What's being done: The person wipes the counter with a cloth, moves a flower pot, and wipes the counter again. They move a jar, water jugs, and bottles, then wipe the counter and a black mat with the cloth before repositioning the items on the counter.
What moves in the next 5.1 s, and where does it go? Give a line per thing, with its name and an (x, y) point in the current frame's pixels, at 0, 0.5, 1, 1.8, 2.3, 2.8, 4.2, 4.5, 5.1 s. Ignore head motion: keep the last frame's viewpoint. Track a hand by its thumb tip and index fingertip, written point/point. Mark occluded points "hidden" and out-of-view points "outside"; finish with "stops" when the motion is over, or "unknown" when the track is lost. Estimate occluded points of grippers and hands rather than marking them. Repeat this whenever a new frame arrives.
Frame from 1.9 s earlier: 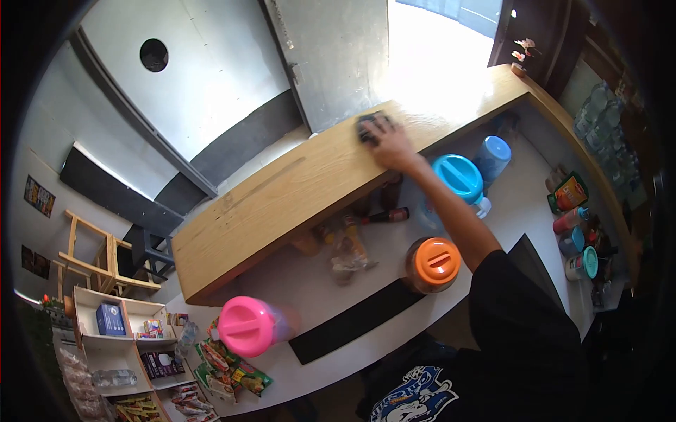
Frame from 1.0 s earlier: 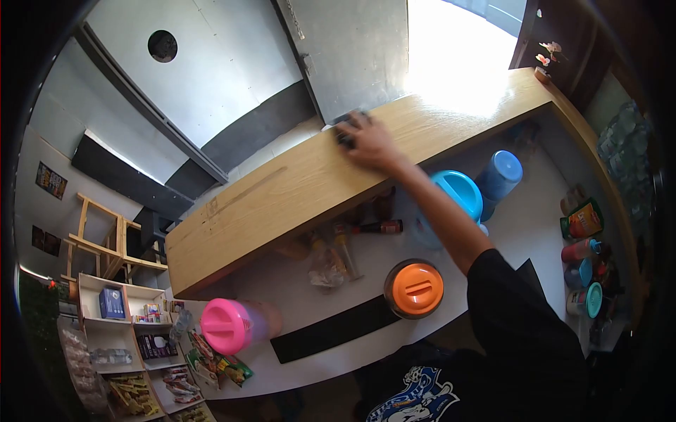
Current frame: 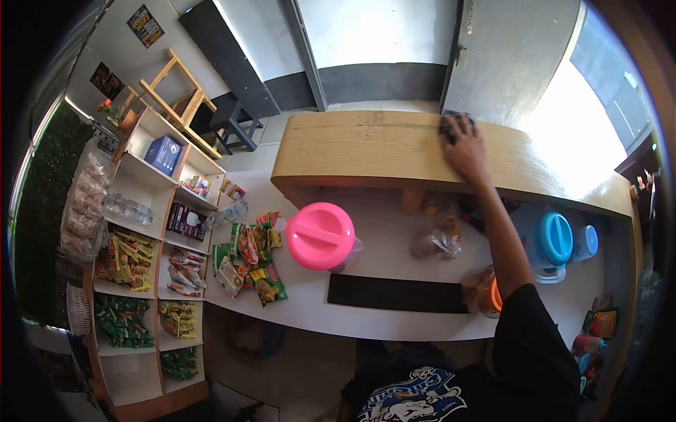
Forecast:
black checkered cloth: (454, 126) (418, 113) (288, 154) (361, 141) (532, 161) (584, 169) (573, 314) (532, 334) (519, 311)
left hand: (344, 374)/(348, 374) (315, 390)/(322, 390) (310, 369)/(313, 367) (316, 369)/(319, 370) (325, 357)/(328, 359) (389, 352)/(386, 351) (532, 335)/(536, 316) (526, 336)/(523, 317) (510, 317)/(514, 304)
right hand: (444, 136)/(450, 114) (406, 123)/(412, 104) (293, 178)/(281, 153) (358, 160)/(357, 134) (523, 170)/(531, 153) (574, 167)/(583, 161) (579, 317)/(576, 303) (538, 338)/(540, 332) (521, 317)/(530, 308)

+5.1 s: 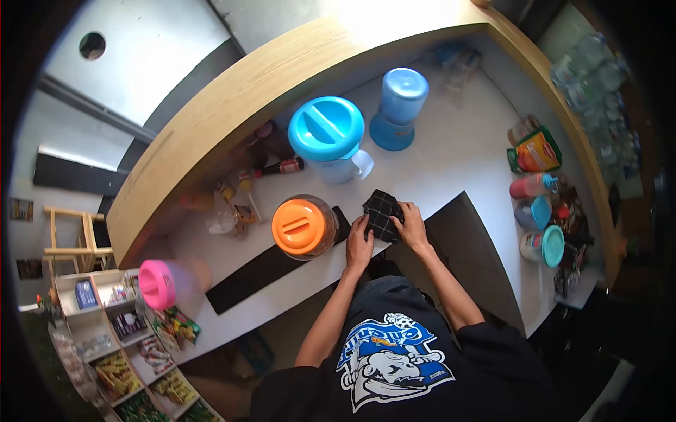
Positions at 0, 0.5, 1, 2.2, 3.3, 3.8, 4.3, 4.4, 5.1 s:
clear jar with orange lid: (304, 227) (303, 227) (297, 232) (197, 82) stops
blue dispenser with round base: (399, 108) (399, 108) (399, 108) (399, 108) (399, 108) (399, 108) (401, 98) (408, 97) (509, 78)
left hand: (371, 230)/(366, 214) (322, 264)/(286, 252) (314, 263)/(271, 234) (200, 112)/(167, 96) (336, 264)/(333, 257) (410, 157)/(385, 139) (415, 126)/(388, 108) (421, 126)/(398, 110) (510, 100)/(498, 75)
right hand: (392, 218)/(399, 202) (342, 250)/(336, 198) (326, 254)/(319, 202) (219, 104)/(222, 51) (413, 210)/(412, 204) (414, 143)/(429, 117) (407, 131)/(411, 97) (413, 131)/(417, 98) (496, 101)/(510, 88)

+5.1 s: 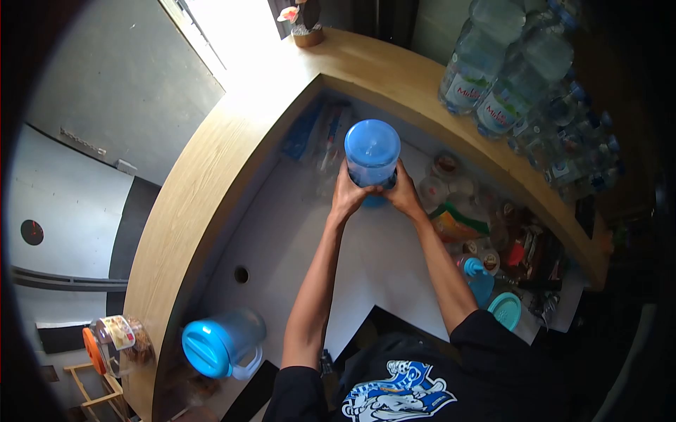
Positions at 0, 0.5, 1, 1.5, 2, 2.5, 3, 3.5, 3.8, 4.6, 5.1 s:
pitcher with blue lid: (222, 343) (222, 343) (222, 343) (222, 343) (219, 339) (234, 341) (335, 264) (402, 218) (402, 214) (409, 207) (409, 207)
left hand: (384, 190)/(361, 152) (387, 179)/(365, 142) (373, 220)/(365, 207) (281, 379)/(275, 374) (239, 370)/(189, 352) (253, 374)/(200, 350) (332, 316)/(293, 251) (387, 256)/(379, 187) (380, 250)/(380, 185) (285, 358)/(280, 354) (194, 364)/(188, 362)
right hand: (371, 191)/(388, 153) (375, 180)/(393, 147) (382, 189)/(398, 167) (302, 311)/(297, 296) (244, 360)/(205, 317) (259, 372)/(225, 318) (346, 315)/(370, 240) (402, 263)/(443, 205) (401, 255)/(442, 206) (383, 288)/(383, 278) (222, 347)/(215, 332)

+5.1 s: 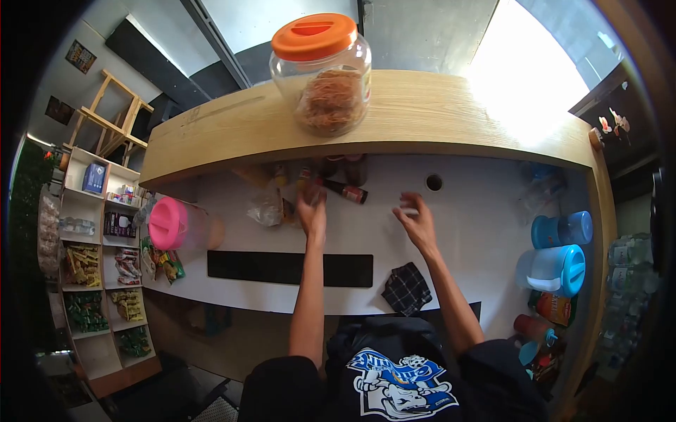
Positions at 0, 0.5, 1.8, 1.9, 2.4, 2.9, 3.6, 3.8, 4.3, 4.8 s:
squeeze bottle with pink cap: (330, 166) (322, 164) (541, 211) stops
squeeze bottle with lilac-pink cap: (356, 170) (361, 168) (544, 232) stops
dark sauce bottle with red cap: (348, 191) (348, 191) (348, 191) (348, 191) (348, 191) (348, 191) (348, 191) (348, 191) (348, 191) (332, 190)
left hand: (323, 188)/(309, 180) (338, 158)/(326, 144) (543, 226)/(545, 201) (546, 225)/(548, 203) (545, 220)/(549, 203) (545, 223)/(542, 202) (520, 242)/(517, 240) (478, 274)/(477, 269) (332, 262)/(332, 258) (305, 221)/(292, 223)
right hand: (394, 210)/(402, 194) (348, 172)/(363, 149) (539, 232)/(556, 234) (541, 232)/(557, 235) (542, 228)/(557, 244) (543, 229)/(543, 239) (520, 250)/(521, 248) (498, 264)/(493, 260) (426, 235)/(424, 230) (340, 206)/(339, 191)

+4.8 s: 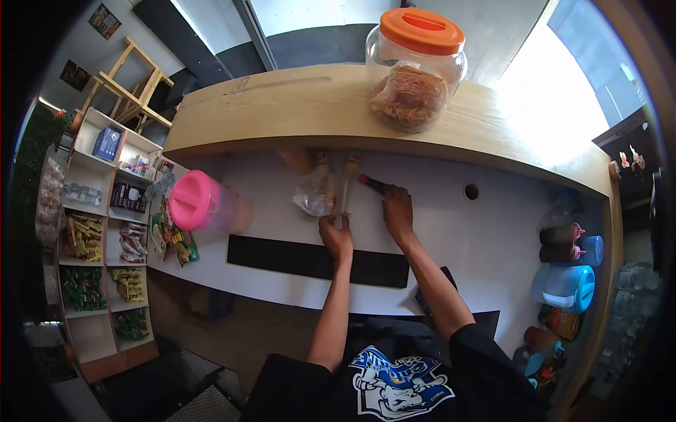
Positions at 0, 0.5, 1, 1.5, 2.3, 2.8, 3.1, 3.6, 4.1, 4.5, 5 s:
dark sauce bottle with red cap: (377, 186) (378, 198) (388, 206) (388, 231) (525, 320) (530, 326) (534, 322) stops
clear plastic measuring cylinder: (344, 200) (350, 208) (363, 225) (368, 236) (528, 306) (533, 314) (537, 310) stops
clear plastic bag with orange packet: (316, 194) (316, 194) (316, 194) (316, 194) (316, 194) (316, 194) (316, 194) (316, 194) (316, 194) (316, 194) (332, 198)
left hand: (346, 214)/(331, 215) (348, 223)/(334, 218) (363, 241)/(351, 234) (376, 241)/(369, 232) (522, 311)/(530, 304) (532, 316)/(538, 309) (535, 315)/(541, 307) (509, 317)/(507, 314) (384, 259)/(377, 262) (318, 222)/(297, 213) (319, 210)/(312, 200)
right hand: (386, 203)/(387, 188) (389, 206)/(393, 200) (385, 224)/(395, 211) (388, 242)/(397, 224) (523, 317)/(533, 317) (527, 325)/(536, 324) (529, 323)/(539, 322) (516, 331)/(517, 331) (486, 282)/(484, 283) (353, 225)/(359, 209) (342, 212)/(338, 204)

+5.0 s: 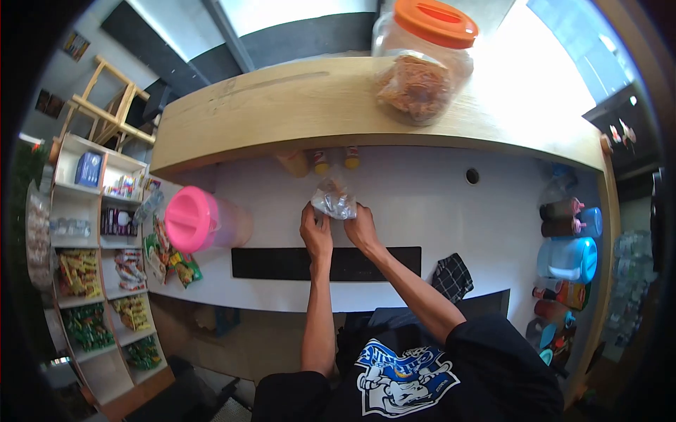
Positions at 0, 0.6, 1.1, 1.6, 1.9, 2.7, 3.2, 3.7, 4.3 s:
clear plastic bag with orange packet: (336, 198) (501, 230) (542, 289) (541, 300) (539, 302) (542, 295) stops
small clear bottle with white cap: (319, 210) (469, 220) (529, 273) (530, 282) stops
small shaker with yellow cap: (321, 161) (321, 161) (321, 161) (321, 161) (321, 161) (321, 161) (321, 161) (320, 175) (321, 182)
small shaker with yellow cap: (352, 157) (352, 157) (352, 157) (352, 157) (352, 157) (352, 157) (352, 157) (350, 162) (342, 177)
left hand: (324, 212)/(316, 202) (477, 231)/(479, 216) (534, 279)/(541, 272) (536, 288)/(545, 280) (537, 288)/(542, 277) (399, 247)/(394, 248) (331, 171)/(312, 169) (329, 175)/(309, 166) (330, 190)/(315, 177)
right hand: (348, 212)/(343, 204) (500, 242)/(501, 235) (540, 301)/(541, 296) (537, 311)/(539, 307) (534, 312)/(537, 309) (494, 269)/(489, 271) (365, 183)/(371, 166) (344, 175)/(347, 154) (337, 181)/(346, 163)

